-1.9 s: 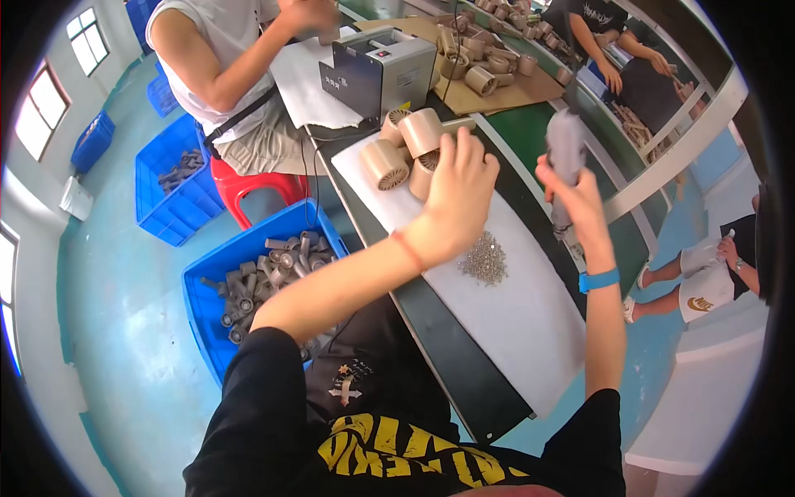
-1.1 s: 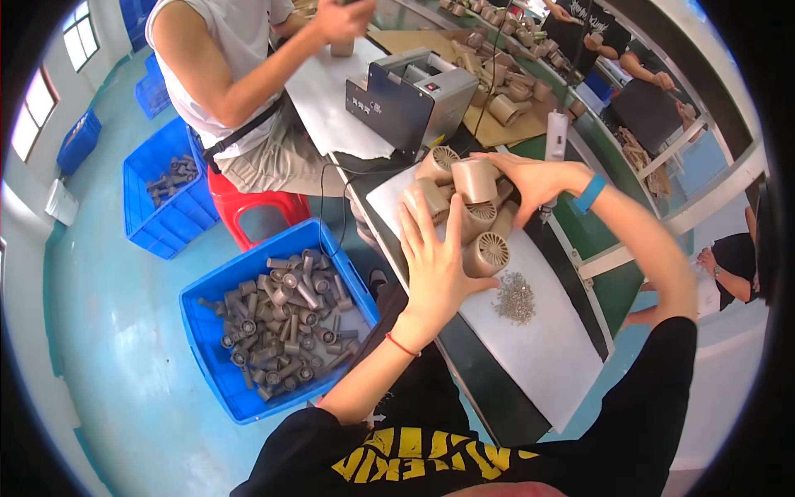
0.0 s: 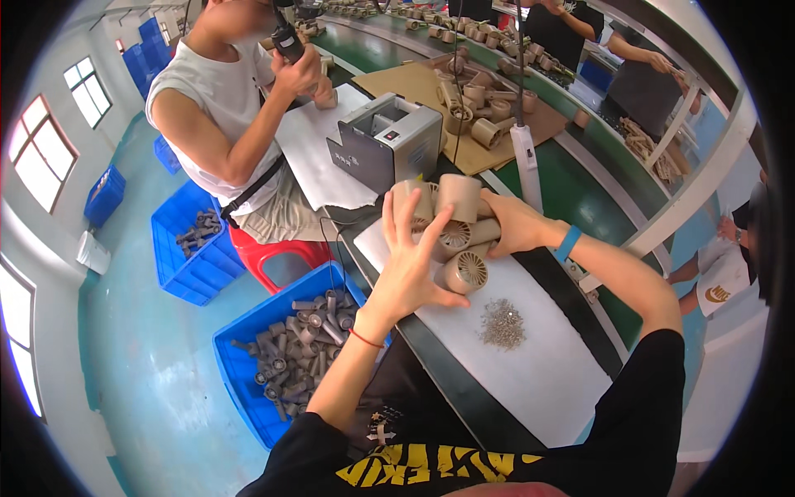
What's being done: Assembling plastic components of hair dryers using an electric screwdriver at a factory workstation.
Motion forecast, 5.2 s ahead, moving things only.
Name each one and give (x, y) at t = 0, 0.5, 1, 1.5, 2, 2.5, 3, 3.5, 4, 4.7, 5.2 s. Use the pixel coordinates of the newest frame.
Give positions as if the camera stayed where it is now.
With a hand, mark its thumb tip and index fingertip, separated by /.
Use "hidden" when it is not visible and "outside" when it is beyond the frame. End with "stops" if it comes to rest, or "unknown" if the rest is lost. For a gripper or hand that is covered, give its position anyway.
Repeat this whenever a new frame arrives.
bunch of beige hair dryer housings: (455, 230) (453, 227) (466, 243) (492, 208) (485, 192) (536, 151) (566, 164) (559, 156) (493, 78) (535, 87) (440, 57)
beige hair dryer housing with grille: (425, 200) (425, 200) (425, 200) (425, 200) (425, 200) (425, 200) (425, 200) (425, 200) (425, 200) (425, 200) (449, 204)
left hand: (465, 301)/(447, 205) (471, 289)/(419, 204) (458, 314)/(442, 217) (500, 234)/(479, 173) (502, 192)/(472, 168) (540, 127)/(517, 108) (578, 161)/(533, 115) (563, 142)/(546, 154) (527, 110)/(492, 85) (485, 204)/(490, 183) (451, 230)/(452, 195)
right hand: (491, 257)/(469, 198) (493, 255)/(467, 206) (485, 264)/(456, 216) (474, 246)/(477, 184) (459, 241)/(474, 179) (515, 190)/(511, 170) (549, 186)/(544, 172) (550, 176)/(563, 162) (499, 105)/(487, 89) (544, 87)/(543, 86) (440, 50)/(436, 53)

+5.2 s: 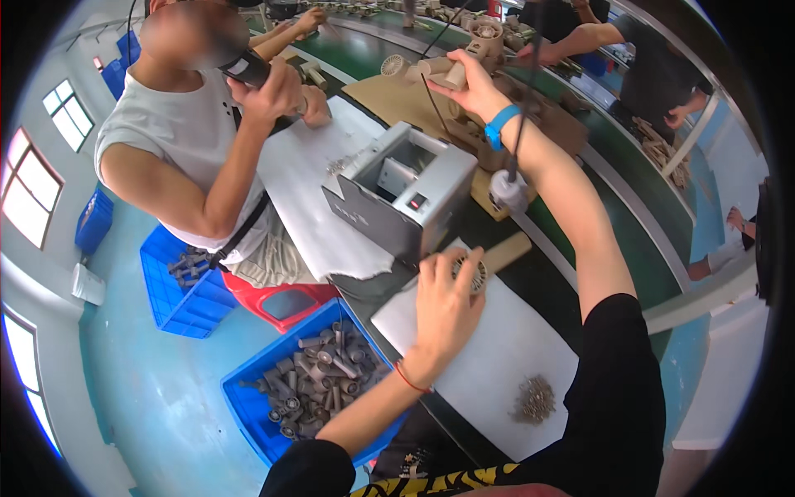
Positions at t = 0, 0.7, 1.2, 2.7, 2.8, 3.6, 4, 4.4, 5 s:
bunch of beige hair dryer housings: (450, 62) (409, 62) (380, 83) stops
beige hair dryer housing with grille: (478, 268) (481, 271) (478, 278) (510, 96) (471, 74) (434, 76) hidden hidden hidden
left hand: (477, 289)/(479, 253) (483, 298)/(486, 258) (481, 303)/(485, 263) (589, 274)/(590, 268) (583, 266)/(585, 262) (569, 298)/(568, 290) (575, 268)/(576, 265) (572, 268)/(574, 263) (570, 271)/(570, 268)
right hand: (449, 54)/(443, 57) (422, 69)/(420, 60) (385, 99)/(401, 101) (537, 129)/(529, 120) (486, 98)/(485, 96) (442, 88)/(441, 85) (592, 210)/(570, 172) (587, 199)/(586, 176) (582, 191)/(573, 158)

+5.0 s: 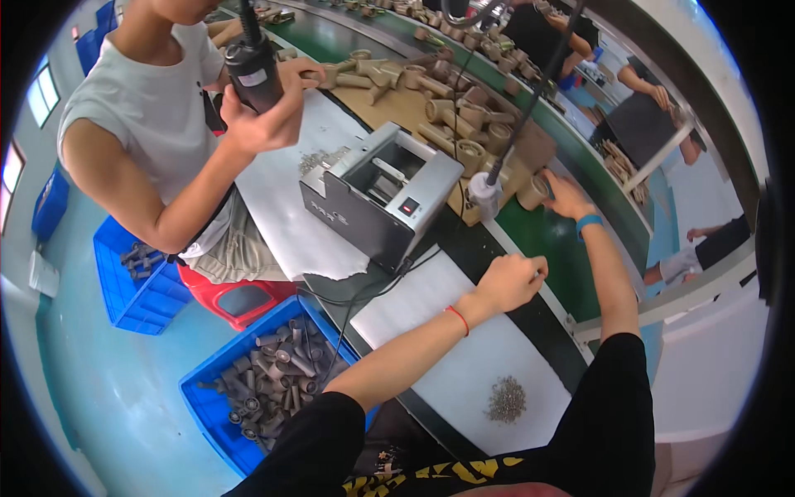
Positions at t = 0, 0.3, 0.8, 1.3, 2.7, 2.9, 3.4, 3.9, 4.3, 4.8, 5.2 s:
grey electric screwdriver: (483, 195) (483, 195) (483, 195) (483, 195) (483, 195) (483, 195) (594, 206) (569, 377) (568, 358) outside outside
beige hair dryer housing: (534, 191) (532, 194) (451, 72) (425, 71) hidden hidden hidden hidden hidden hidden hidden
beige hair dryer housing: hidden hidden hidden hidden (483, 343) (459, 360) (466, 391) (456, 453) (449, 473) (480, 444) (495, 449)
left hand: (540, 277)/(539, 274) (540, 274)/(540, 271) (534, 279)/(534, 277) (529, 298)/(530, 292) (503, 359)/(494, 327) (486, 366)/(465, 341) (499, 387)/(488, 373) (478, 443)/(475, 445) (467, 462)/(464, 465) (531, 434)/(522, 418) (538, 442)/(535, 431)
right hand: (548, 201)/(542, 170) (551, 196)/(551, 174) (470, 78)/(467, 88) (424, 86)/(423, 79) (479, 247)/(501, 190) (452, 215)/(476, 168) (562, 182)/(548, 166) (571, 315)/(551, 304) (553, 306)/(538, 300) (679, 406)/(666, 419) (694, 398)/(681, 412)

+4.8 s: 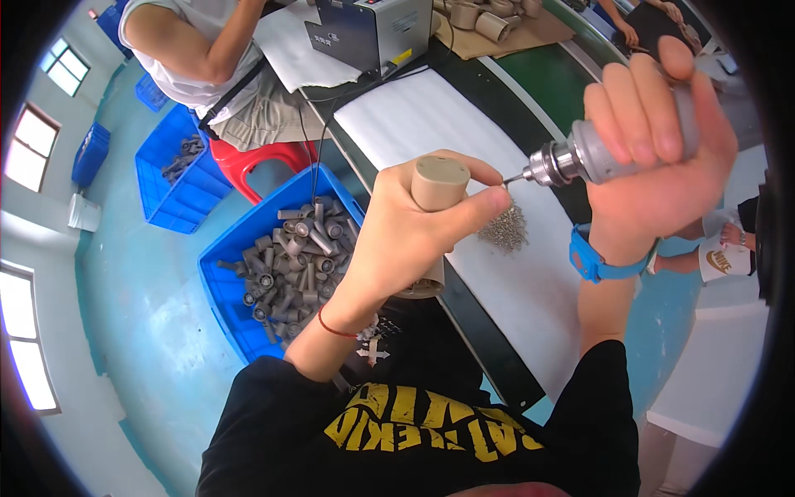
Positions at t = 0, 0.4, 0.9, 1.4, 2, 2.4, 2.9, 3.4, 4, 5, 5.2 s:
grey electric screwdriver: (627, 143) (655, 183) (625, 196) (609, 124) (534, 152) (337, 170) (402, 164) (514, 117) (509, 125) (569, 228) (570, 241)
beige hair dryer housing: (434, 211) (451, 216) (462, 218) (468, 205) (453, 210) (458, 206) (454, 206) (346, 225) (396, 242) (457, 245) (465, 247)
left hand: (503, 203)/(492, 187) (517, 221)/(511, 203) (510, 211)/(506, 202) (497, 191)/(484, 207) (509, 204)/(497, 205) (518, 201)/(497, 199) (516, 200)/(497, 196) (383, 205)/(371, 226) (431, 239)/(427, 230) (492, 246)/(496, 236) (497, 249)/(500, 240)
right hand: (697, 81)/(671, 66) (732, 119)/(717, 121) (750, 165)/(722, 149) (727, 139)/(704, 132) (685, 117)/(654, 122) (597, 47)/(557, 80) (579, 48)/(537, 83) (539, 72)/(508, 86) (532, 84)/(507, 103) (717, 195)/(689, 168) (720, 211)/(694, 177)

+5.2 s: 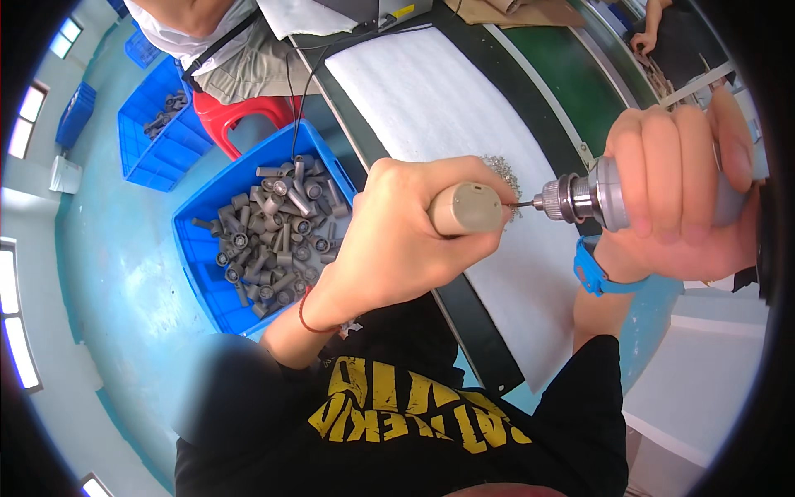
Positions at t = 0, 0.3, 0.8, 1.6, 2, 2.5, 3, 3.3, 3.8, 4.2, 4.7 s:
grey electric screwdriver: (634, 195) (659, 212) (629, 222) (611, 207) (631, 203) (645, 211) (633, 223) (641, 216) (647, 169) (712, 164) (639, 111)
beige hair dryer housing: (460, 211) (445, 214) (467, 232) (449, 217) (452, 219) (433, 229) (421, 242) (411, 238) (403, 213) (385, 92) (381, 40)
left hand: (496, 218)/(500, 208) (504, 230)/(495, 216) (512, 251)/(491, 242) (506, 230)/(486, 231) (508, 237)/(483, 238) (532, 261)/(500, 256) (529, 270)/(498, 263) (525, 262)/(496, 250) (525, 215)/(500, 201) (481, 90)/(466, 82) (314, 219)/(319, 225)
right hand: (749, 213)/(729, 170) (740, 245)/(723, 205) (729, 225)/(706, 181) (704, 157)/(682, 123) (711, 154)/(692, 128) (694, 139)/(681, 119) (653, 131)/(648, 117) (662, 135)/(658, 122) (686, 126)/(686, 118) unknown

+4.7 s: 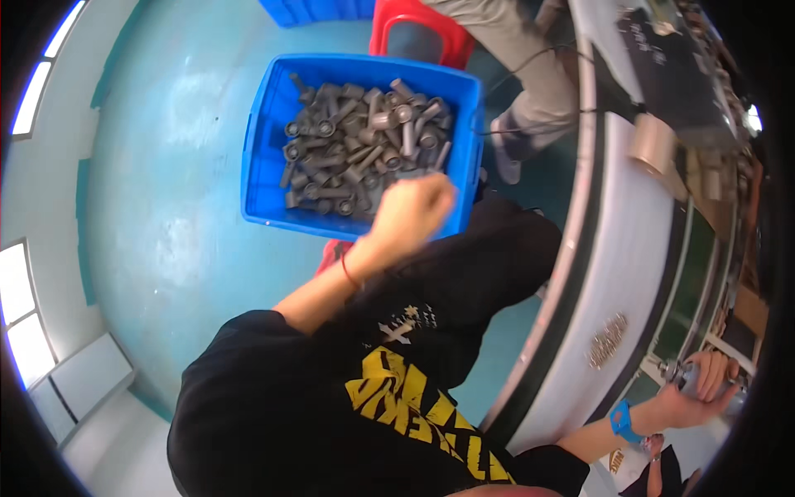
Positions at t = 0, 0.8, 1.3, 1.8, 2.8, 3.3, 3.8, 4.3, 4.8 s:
grey electric screwdriver: (706, 383) (689, 372) (701, 312) (695, 317) (734, 380) (727, 398) hidden (706, 426) (694, 425)
beige hair dryer housing: hidden hidden (450, 195) (576, 318) (648, 317) (644, 328) (635, 354) (645, 368) (626, 370)
left hand: (450, 203)/(447, 210) (396, 142)/(397, 133) (473, 225)/(471, 209) (591, 343)/(605, 331) (663, 335)/(659, 327) (654, 346)/(658, 335) (666, 362)/(660, 354) (655, 380)/(645, 363) (641, 391)/(626, 384)
right hand: (730, 386)/(729, 377) (722, 373)/(717, 367) (719, 298)/(713, 281) (711, 296)/(699, 281) unknown

